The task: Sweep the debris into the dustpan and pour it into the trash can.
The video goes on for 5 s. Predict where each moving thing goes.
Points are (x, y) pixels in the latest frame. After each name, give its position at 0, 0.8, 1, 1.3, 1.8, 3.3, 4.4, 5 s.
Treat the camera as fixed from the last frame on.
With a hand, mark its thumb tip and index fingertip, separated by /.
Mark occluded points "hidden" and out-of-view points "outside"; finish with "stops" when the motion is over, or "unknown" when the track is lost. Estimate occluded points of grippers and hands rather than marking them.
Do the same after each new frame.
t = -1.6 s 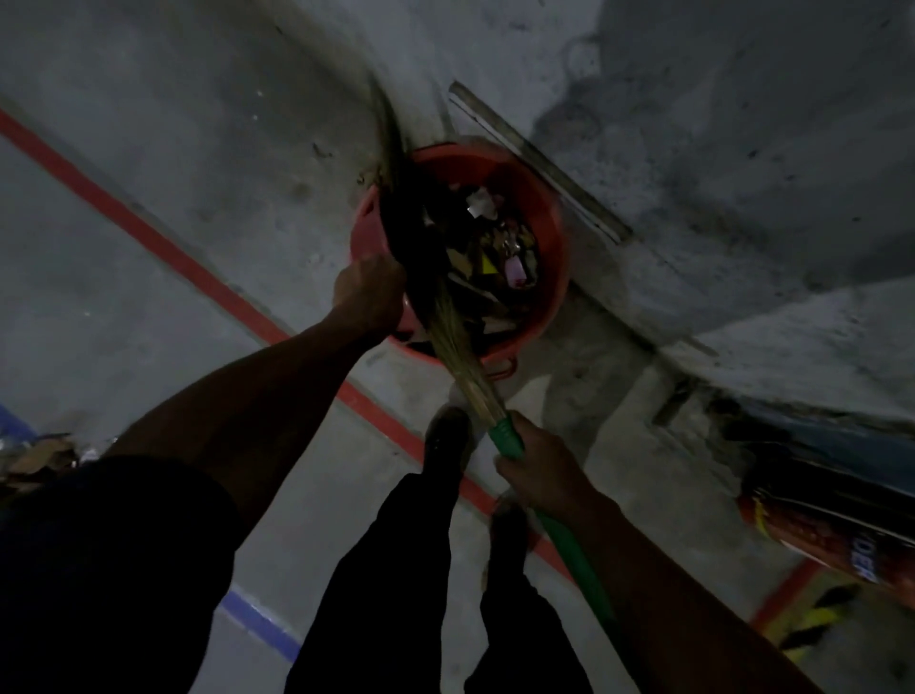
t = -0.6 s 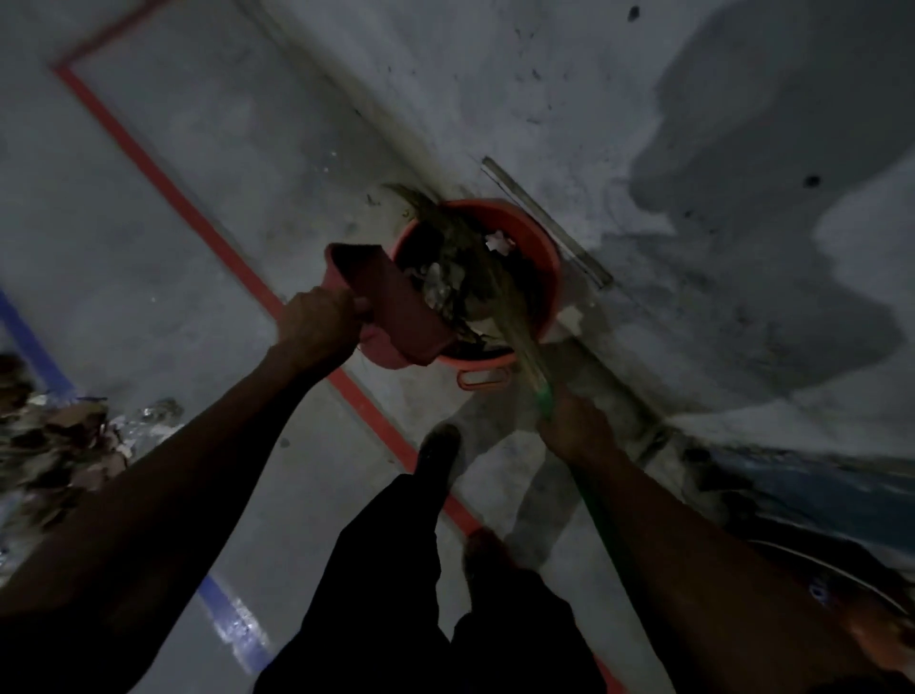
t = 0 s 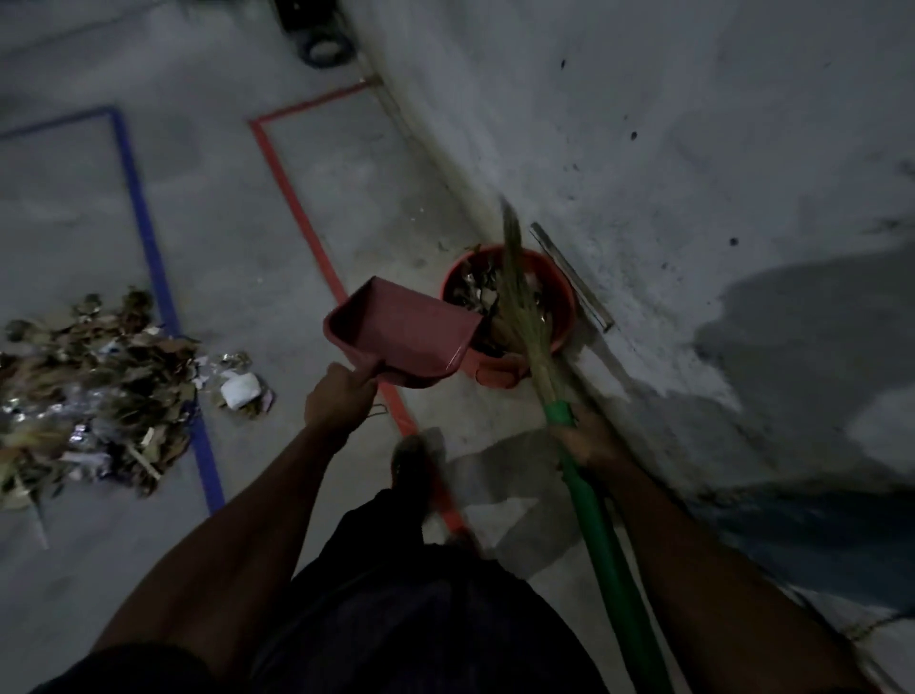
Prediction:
red plastic dustpan: (403, 333) (19, 500) outside outside outside outside outside outside
grass broom with green handle: (559, 415) (257, 471) (130, 507) outside outside outside outside outside
left hand: (375, 377)/(352, 385) (41, 586)/(35, 614) outside outside outside outside outside outside
right hand: (546, 428)/(546, 419) (249, 492)/(254, 489) (109, 540)/(131, 522) outside outside outside outside outside

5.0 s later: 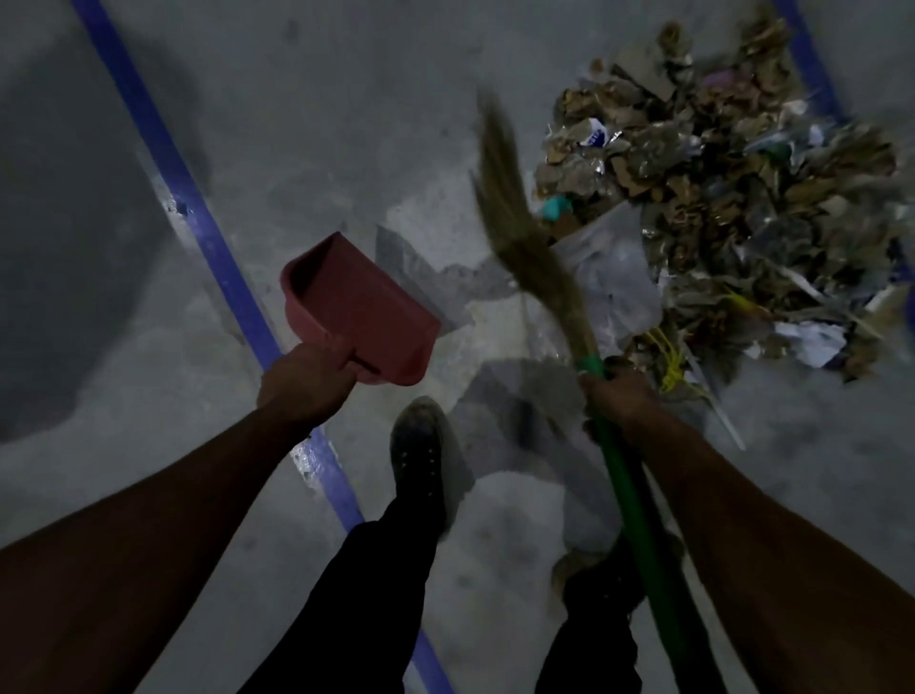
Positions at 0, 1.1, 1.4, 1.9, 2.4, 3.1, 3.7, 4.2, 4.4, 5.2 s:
red plastic dustpan: (359, 310) (563, 380) (589, 397) (594, 457) (635, 507) (732, 493) (765, 487) (762, 425) (766, 416) (724, 388)
grass broom with green handle: (590, 369) (807, 398) (835, 458) (845, 510) (914, 597) outside outside outside outside (908, 304)
bunch of paper and plastic debris: (715, 208) (777, 217) (820, 231) (840, 266) (900, 305) (897, 294) (872, 289) (856, 295) (848, 287) (771, 263)
white plastic bag: (612, 275) (718, 229) (770, 231) (763, 259) (763, 259) (797, 236) (822, 219) (796, 228) (792, 216) (714, 154)
left hand: (347, 362)/(339, 369) (555, 434)/(542, 459) (583, 456)/(574, 484) (594, 525)/(556, 534) (612, 579)/(595, 595) (711, 571)/(713, 581) (777, 562)/(772, 567) (768, 481)/(755, 487) (767, 473)/(757, 480) (733, 442)/(716, 448)
right hand: (579, 373)/(587, 388) (804, 408)/(804, 407) (835, 471)/(825, 460) (844, 529)/(845, 516) (901, 623)/(914, 565) outside outside outside outside (901, 320)/(907, 309)

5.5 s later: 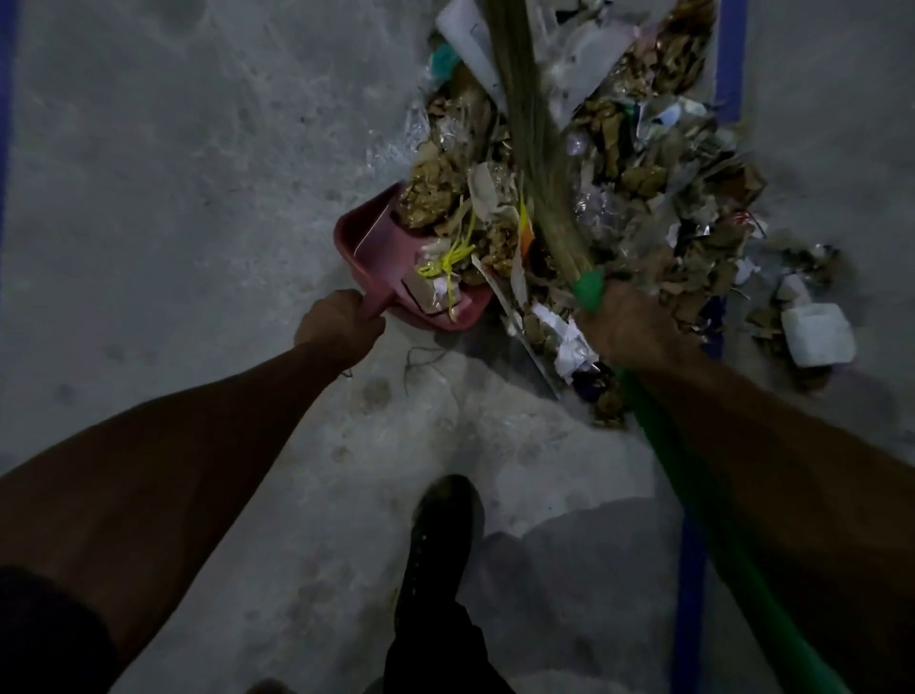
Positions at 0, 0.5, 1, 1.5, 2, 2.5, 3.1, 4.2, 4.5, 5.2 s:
red plastic dustpan: (407, 260) (422, 268) (452, 276) (446, 277) (449, 280) (420, 270) (445, 250) (452, 250) (454, 235) hidden
grass broom with green handle: (589, 289) (677, 303) (609, 350) (628, 331) (566, 365) (636, 282) (567, 318) (581, 353) (683, 443) hidden
bunch of paper and plastic debris: (529, 215) (525, 224) (526, 229) (519, 230) (509, 215) (496, 197) (495, 188) (507, 198) (540, 197) hidden
white plastic bag: (529, 57) (514, 66) (511, 71) (507, 61) (507, 61) (507, 61) (496, 53) (505, 61) stops
left hand: (382, 319)/(368, 319) (378, 313)/(358, 301) (416, 305)/(397, 292) (403, 300)/(383, 287) (414, 285)/(397, 273) (382, 279)/(361, 278) (413, 255)/(400, 248) (407, 262)/(382, 260) (388, 272)/(345, 268) unknown
right hand: (576, 310)/(589, 313) (659, 317)/(681, 313) (594, 364)/(614, 352) (616, 349)/(638, 349) (548, 379)/(572, 371) (616, 296)/(643, 296) (546, 333)/(576, 324) (563, 366)/(588, 361) (647, 464)/(693, 441) unknown

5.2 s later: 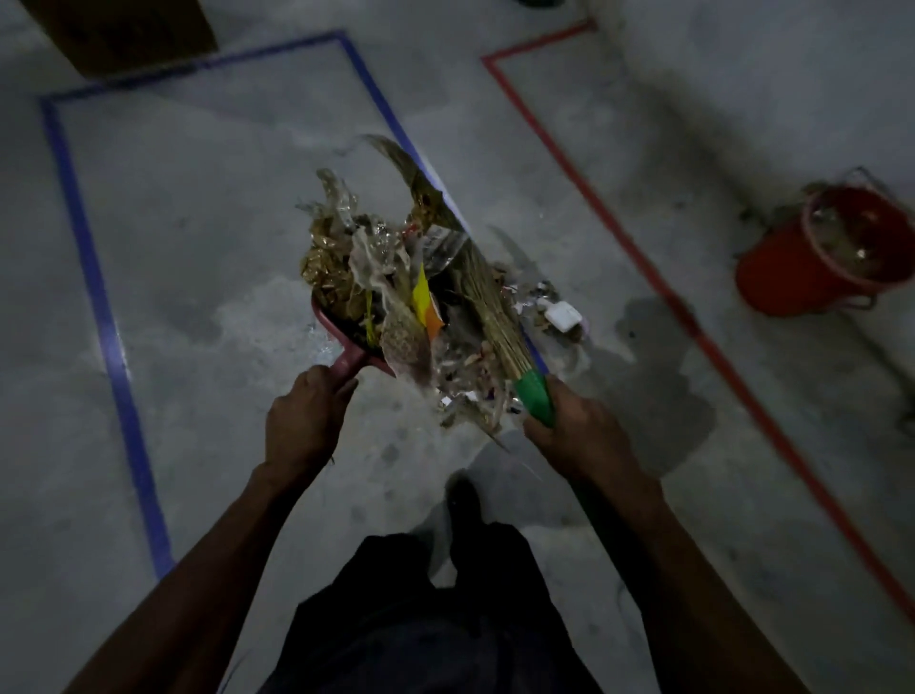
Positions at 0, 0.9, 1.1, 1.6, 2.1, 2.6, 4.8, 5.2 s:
red plastic dustpan: (366, 326) (637, 330) (729, 307) (869, 231) outside outside (914, 205) outside
grass broom with green handle: (533, 393) (803, 422) (913, 402) outside outside outside outside outside
bunch of paper and plastic debris: (407, 293) (604, 287) (676, 274) (799, 225) (875, 166) (863, 181) (868, 233) (887, 229)
left hand: (349, 383)/(322, 387) (614, 381)/(586, 386) (710, 361)/(676, 365) (844, 269)/(820, 273) outside/(904, 180) outside outside/(914, 215) outside
right hand: (524, 414)/(540, 379) (795, 445)/(806, 424) (903, 428)/(912, 404) outside outside outside outside outside

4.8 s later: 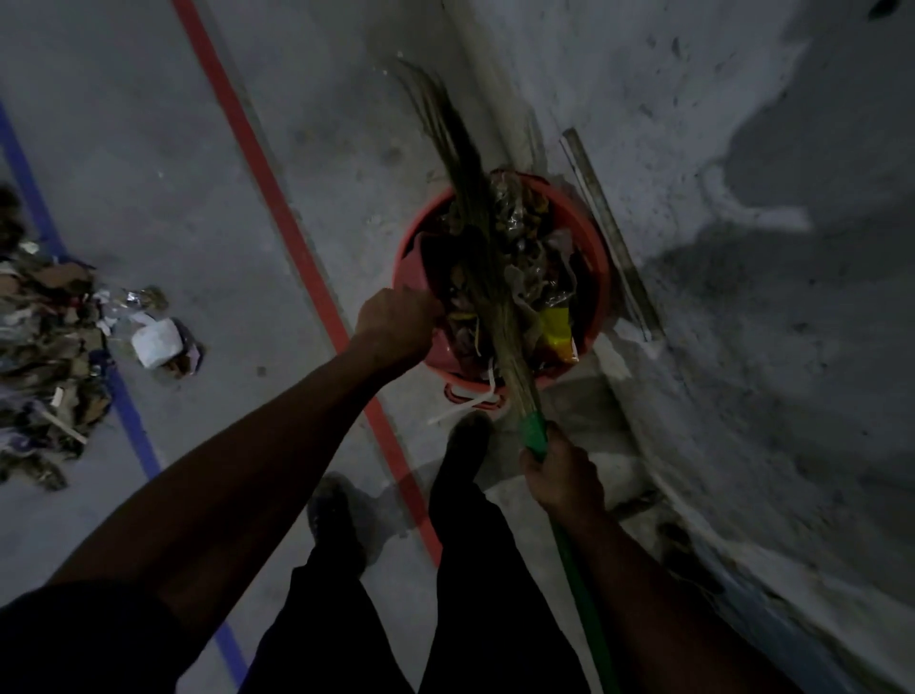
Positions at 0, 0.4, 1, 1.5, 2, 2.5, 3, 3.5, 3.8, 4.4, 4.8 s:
red plastic dustpan: (429, 298) (398, 315) (407, 310) (414, 307) (288, 474) (67, 627) outside (7, 207) (100, 200) (139, 213) (135, 207)
grass broom with green handle: (532, 426) (536, 455) (530, 403) (537, 403) (510, 544) (347, 691) (235, 427) (223, 278) (267, 276) (258, 314) (313, 291)
bunch of paper and plastic debris: (518, 279) (516, 288) (520, 285) (516, 286) (499, 287) stops
left hand: (418, 314)/(439, 313) (384, 330)/(413, 317) unknown
right hand: (521, 447)/(539, 425) (519, 475)/(533, 451) (520, 414)/(533, 412) (526, 415)/(550, 411) (488, 558)/(496, 549) outside/(338, 689) (212, 438)/(231, 443) (204, 304)/(217, 297) (243, 286)/(260, 287) (242, 326)/(253, 324) (296, 296)/(307, 300)

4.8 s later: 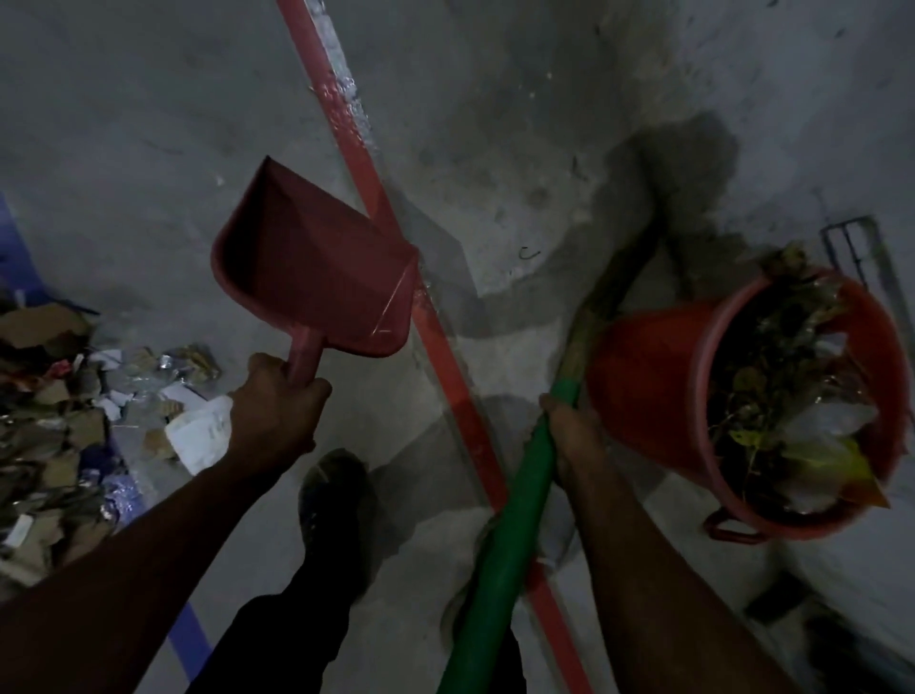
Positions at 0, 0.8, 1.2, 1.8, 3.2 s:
red plastic dustpan: (315, 259) (194, 381) (254, 548) outside outside
grass broom with green handle: (563, 396) (494, 449) (602, 599) outside outside
small white plastic container: (200, 434) (200, 434) (200, 434) (200, 434) (148, 419)
left hand: (316, 382)/(295, 388) (245, 470)/(245, 476) (292, 624)/(292, 634) outside outside
right hand: (539, 402)/(543, 405) (480, 483)/(480, 450) (588, 629)/(590, 616) outside outside

